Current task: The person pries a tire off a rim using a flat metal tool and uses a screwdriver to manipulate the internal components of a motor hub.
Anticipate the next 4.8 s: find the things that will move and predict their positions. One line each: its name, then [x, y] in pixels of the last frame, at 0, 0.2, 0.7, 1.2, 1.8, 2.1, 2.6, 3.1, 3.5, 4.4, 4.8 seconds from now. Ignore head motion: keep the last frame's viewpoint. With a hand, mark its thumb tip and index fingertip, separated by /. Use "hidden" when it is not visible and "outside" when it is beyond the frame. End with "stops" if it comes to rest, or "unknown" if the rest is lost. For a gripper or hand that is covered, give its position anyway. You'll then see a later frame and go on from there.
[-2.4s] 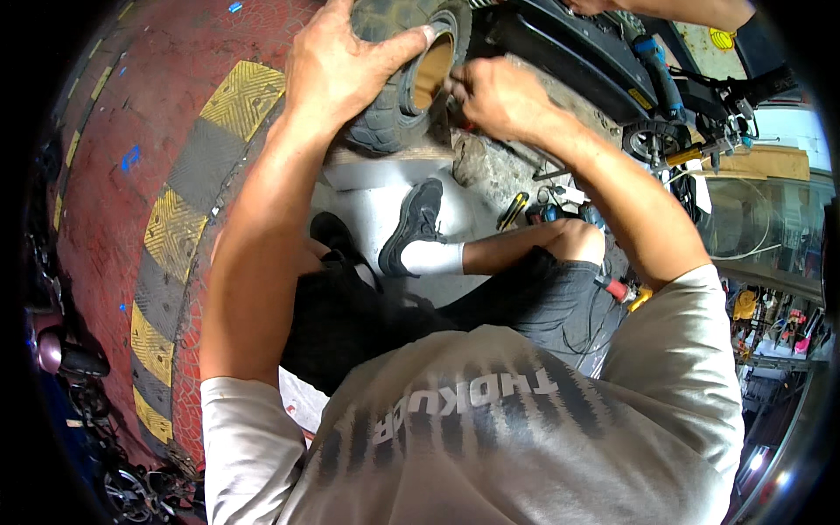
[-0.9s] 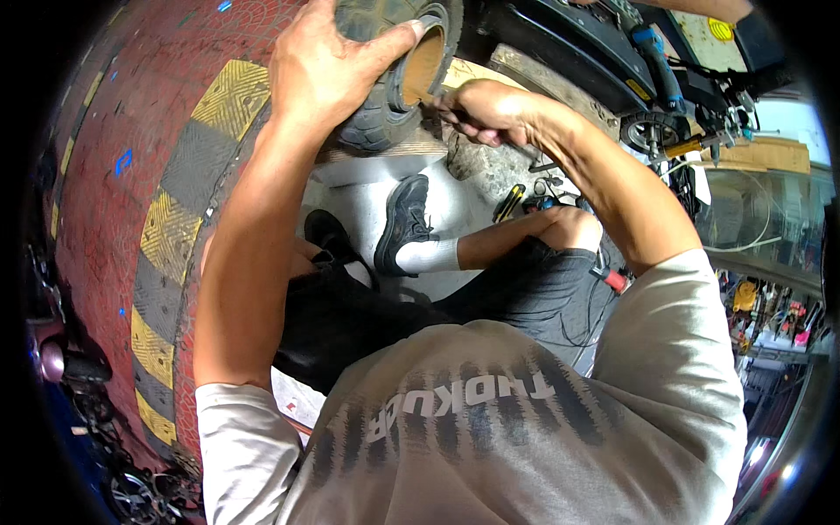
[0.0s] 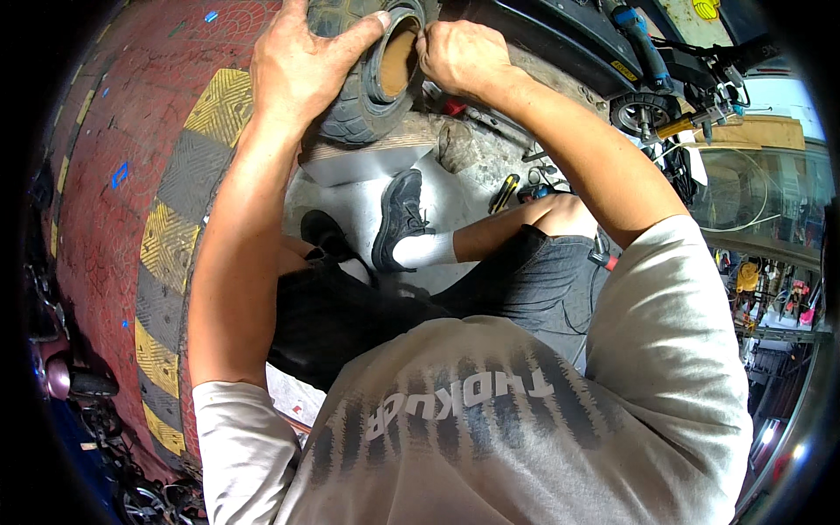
small black tire on metal rim: [371, 66] [371, 65] [381, 50] [348, 71] [363, 48] [361, 47] [366, 48] stops
flat metal tool: [419, 39] [413, 58] [409, 88] [387, 109] [404, 60] [400, 68] [414, 44] [412, 57] [408, 36] [419, 24] [411, 91]
left hand: [385, 17]/outside [382, 22]/outside [378, 28]/outside [354, 30]/outside [371, 35]/[294, 3] [370, 33]/[296, 3] [375, 32]/outside [380, 31]/outside [375, 30]/outside [373, 29]/outside [383, 28]/outside
right hand: [417, 42]/[437, 45] [417, 63]/[430, 64] [411, 98]/[418, 116] [393, 113]/[406, 122] [412, 69]/[424, 71] [408, 71]/[419, 76] [443, 61]/[450, 51] [415, 67]/[422, 68] [433, 47]/[438, 46] [438, 41]/[442, 35] [424, 90]/[429, 107]

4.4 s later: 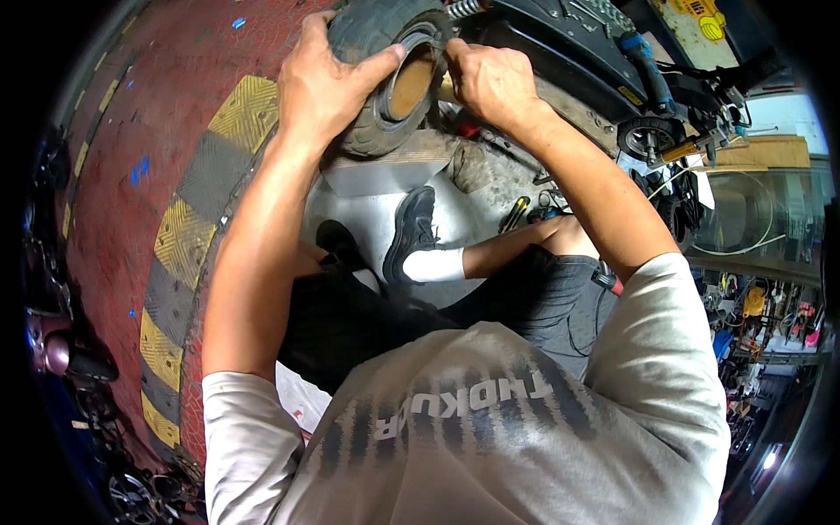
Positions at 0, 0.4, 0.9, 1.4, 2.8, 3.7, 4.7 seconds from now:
flat metal tool: [440, 49] [430, 111] [443, 90] [432, 68] [425, 77] [424, 75] [413, 79]
left hand: [399, 52]/[335, 17] [408, 52]/[343, 16] [415, 55]/[349, 15] [407, 51]/[341, 17] [397, 47]/[332, 23] [397, 47]/[329, 22] [386, 46]/[319, 23]
right hand: [457, 66]/[460, 60] [442, 111]/[446, 127] [444, 85]/[454, 91] [455, 83]/[467, 77] [435, 78]/[442, 82] [430, 82]/[441, 85] [428, 93]/[425, 90]

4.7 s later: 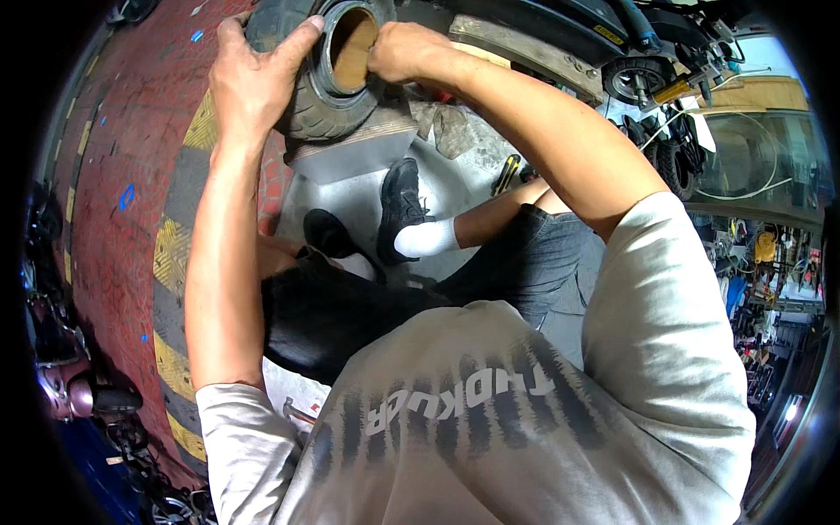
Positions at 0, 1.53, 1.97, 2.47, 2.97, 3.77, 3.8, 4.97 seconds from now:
small black tire on metal rim: [324, 60] [326, 59] [331, 34] [313, 56] [308, 42] [320, 49] [317, 49] [309, 56]
flat metal tool: [366, 52] [379, 41] [380, 65] [381, 92] [373, 54] [363, 55] [363, 54] [368, 18]
left hand: [317, 25]/[249, 21] [326, 23]/[261, 19] [340, 26]/[266, 9] [322, 12]/outside [303, 41]/[250, 9] [322, 11]/outside [320, 11]/outside [314, 7]/outside
right hand: [383, 64]/[382, 62] [390, 45]/[399, 45] [397, 86]/[398, 106] [381, 85]/[385, 102] [376, 55]/[396, 59] [380, 62]/[394, 62] [381, 59]/[394, 59] [387, 30]/[395, 27]

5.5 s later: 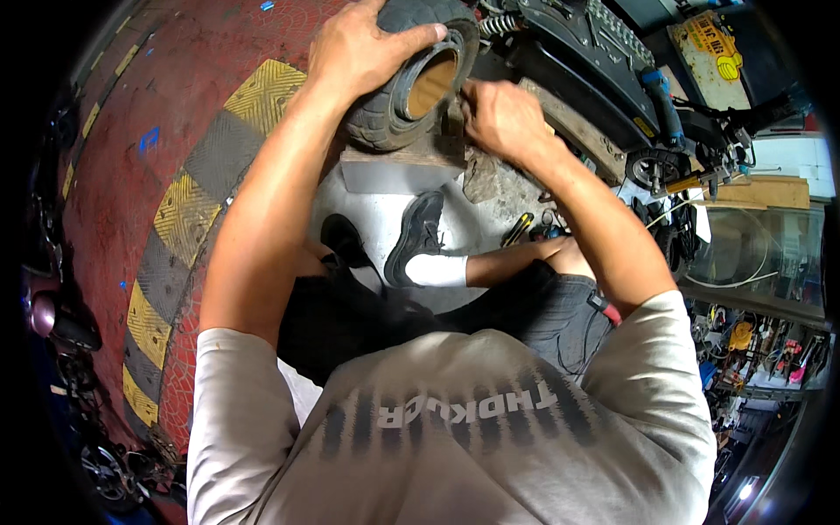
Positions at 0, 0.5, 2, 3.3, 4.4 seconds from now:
small black tire on metal rim: [409, 72] [413, 87] [402, 88] stops
flat metal tool: [459, 94] [427, 88] [432, 92] [440, 72] [445, 47]
right hand: [463, 101]/[469, 99] [439, 101]/[446, 98] [450, 81]/[455, 81] [461, 88]/[465, 89] [455, 67]/[460, 65]

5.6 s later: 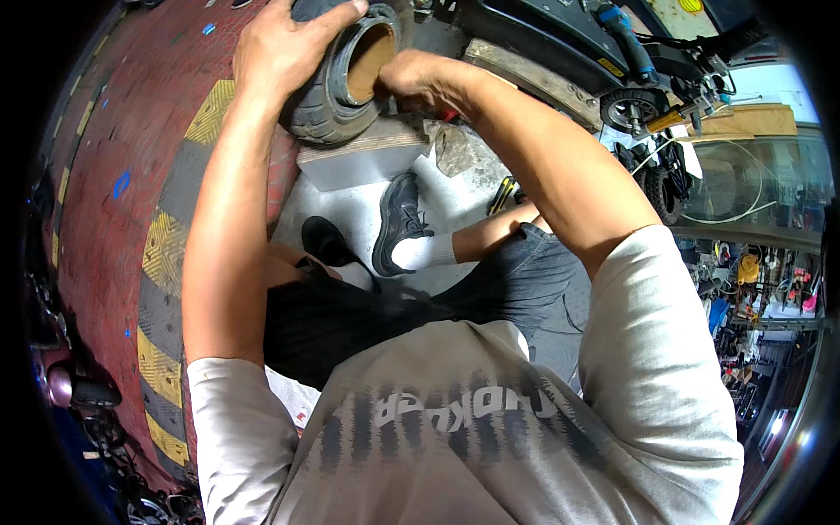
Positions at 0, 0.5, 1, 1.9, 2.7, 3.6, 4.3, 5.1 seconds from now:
small black tire on metal rim: [346, 70] [333, 71] [342, 64] [353, 67] [354, 62] [350, 63] [345, 61] [325, 31]
flat metal tool: [379, 84] [386, 24] [381, 104] [511, 29] [382, 101] [362, 98] [363, 110] outside
left hand: [361, 3]/outside [342, 4]/outside [352, 8]/outside [355, 53]/outside [340, 58]/[300, 1] [344, 54]/outside [335, 56]/outside [330, 59]/[272, 9]
right hand: [387, 85]/[389, 91] [402, 39]/[418, 36] [406, 101]/[415, 118] [505, 46]/[498, 58] [376, 118]/[371, 94] [358, 111]/[356, 100] [359, 121]/[357, 122] outside

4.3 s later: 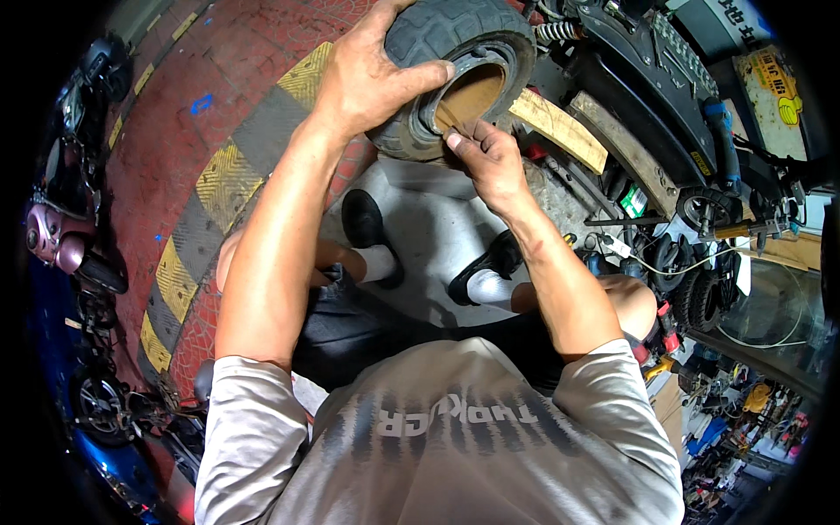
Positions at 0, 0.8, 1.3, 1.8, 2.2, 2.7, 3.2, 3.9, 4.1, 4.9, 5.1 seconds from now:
small black tire on metal rim: [454, 79] [443, 42] [440, 34] [448, 49] [449, 53] [453, 54] [455, 56] [459, 61] [457, 61] [457, 60] [428, 54]
flat metal tool: [457, 127] outside outside outside outside outside outside outside outside outside outside
left hand: [447, 71]/outside [440, 71]/outside [453, 74]/[407, 19] [454, 89]/[413, 34] [453, 91]/[415, 40] [459, 95]/[420, 43] [459, 97]/[423, 50] [462, 103]/[428, 60] [461, 103]/[427, 56] [454, 101]/[419, 67] [429, 85]/[387, 39]
right hand: [450, 138]/[447, 136] outside outside outside outside outside outside outside outside outside outside

